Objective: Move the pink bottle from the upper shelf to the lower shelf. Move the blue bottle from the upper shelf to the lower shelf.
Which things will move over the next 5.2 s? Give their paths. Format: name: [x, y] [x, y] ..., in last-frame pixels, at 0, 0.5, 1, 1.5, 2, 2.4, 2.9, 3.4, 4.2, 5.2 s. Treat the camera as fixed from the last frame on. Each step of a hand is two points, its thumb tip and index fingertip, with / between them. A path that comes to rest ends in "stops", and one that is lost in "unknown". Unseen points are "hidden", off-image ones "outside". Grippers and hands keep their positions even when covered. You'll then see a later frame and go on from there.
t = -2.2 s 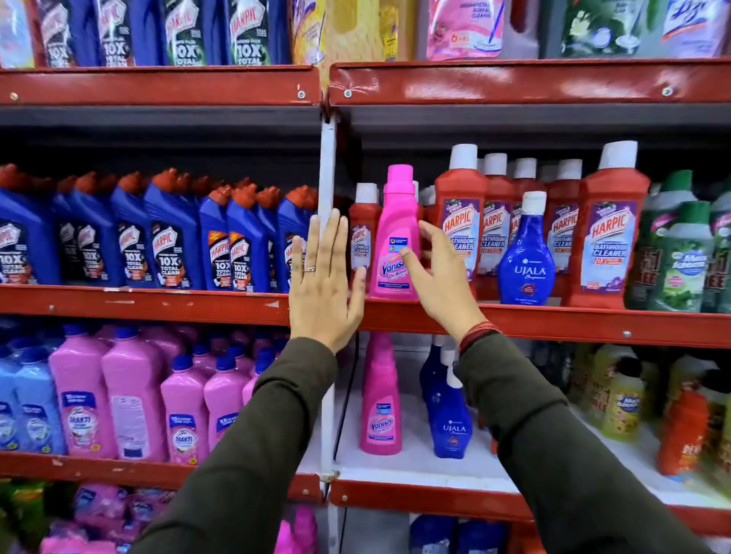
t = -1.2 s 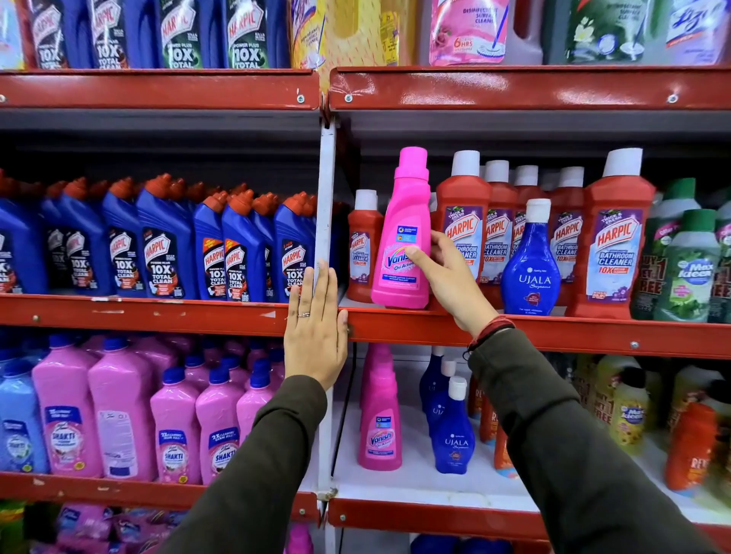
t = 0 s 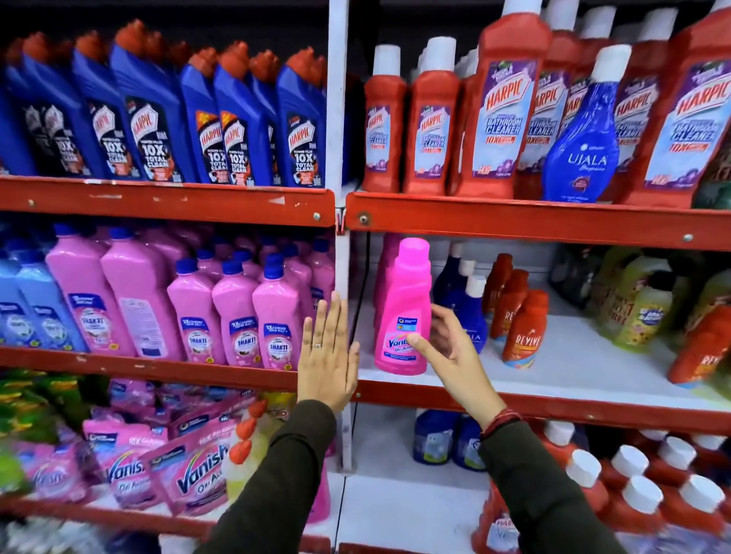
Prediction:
pink Vanish bottle: [404, 308] [396, 327] stops
blue Ujala bottle: [586, 137] [586, 137] [586, 137] [586, 137] [586, 137] [586, 137] [595, 134] [589, 133] [484, 333] [475, 344]
left hand: [349, 340]/[335, 299] [360, 365]/[342, 326] [359, 362]/[343, 326] [376, 358]/[359, 319] [460, 239]/[449, 187] [468, 207]/[455, 158] [467, 205]/[456, 155] [468, 207]/[458, 159] [414, 341]/[398, 302] [411, 358]/[394, 322]
right hand: [412, 338]/[420, 310] [401, 353]/[410, 329] [400, 348]/[407, 324] [452, 329]/[459, 306] [560, 220]/[592, 184] [605, 152]/[623, 122] [605, 142]/[610, 117] [611, 134]/[613, 110] [495, 343]/[497, 315] [486, 353]/[487, 327]

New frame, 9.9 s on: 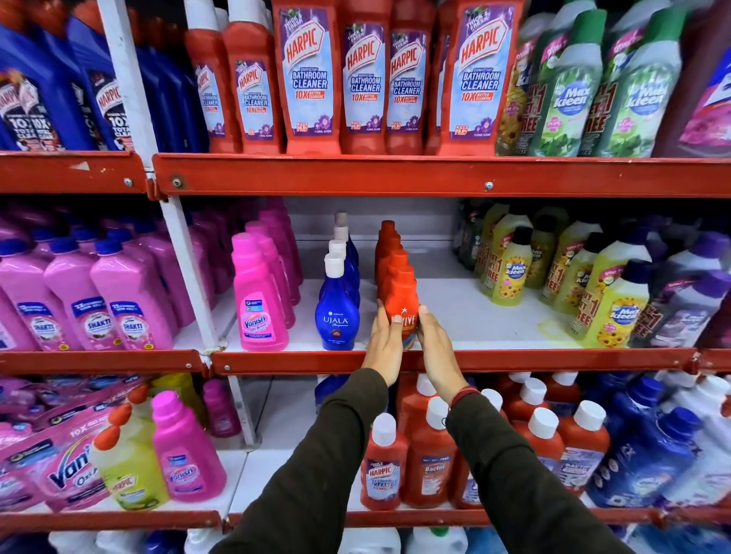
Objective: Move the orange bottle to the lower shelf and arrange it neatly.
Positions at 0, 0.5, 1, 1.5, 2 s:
left hand: [399, 311]/[382, 298] [327, 322]/[320, 300] [315, 300]/[329, 307] [294, 303]/[302, 300] [220, 292]/[243, 306]
right hand: [420, 310]/[411, 304] [381, 321]/[373, 306] [361, 309]/[345, 306] [361, 312]/[359, 299] [289, 305]/[285, 308]

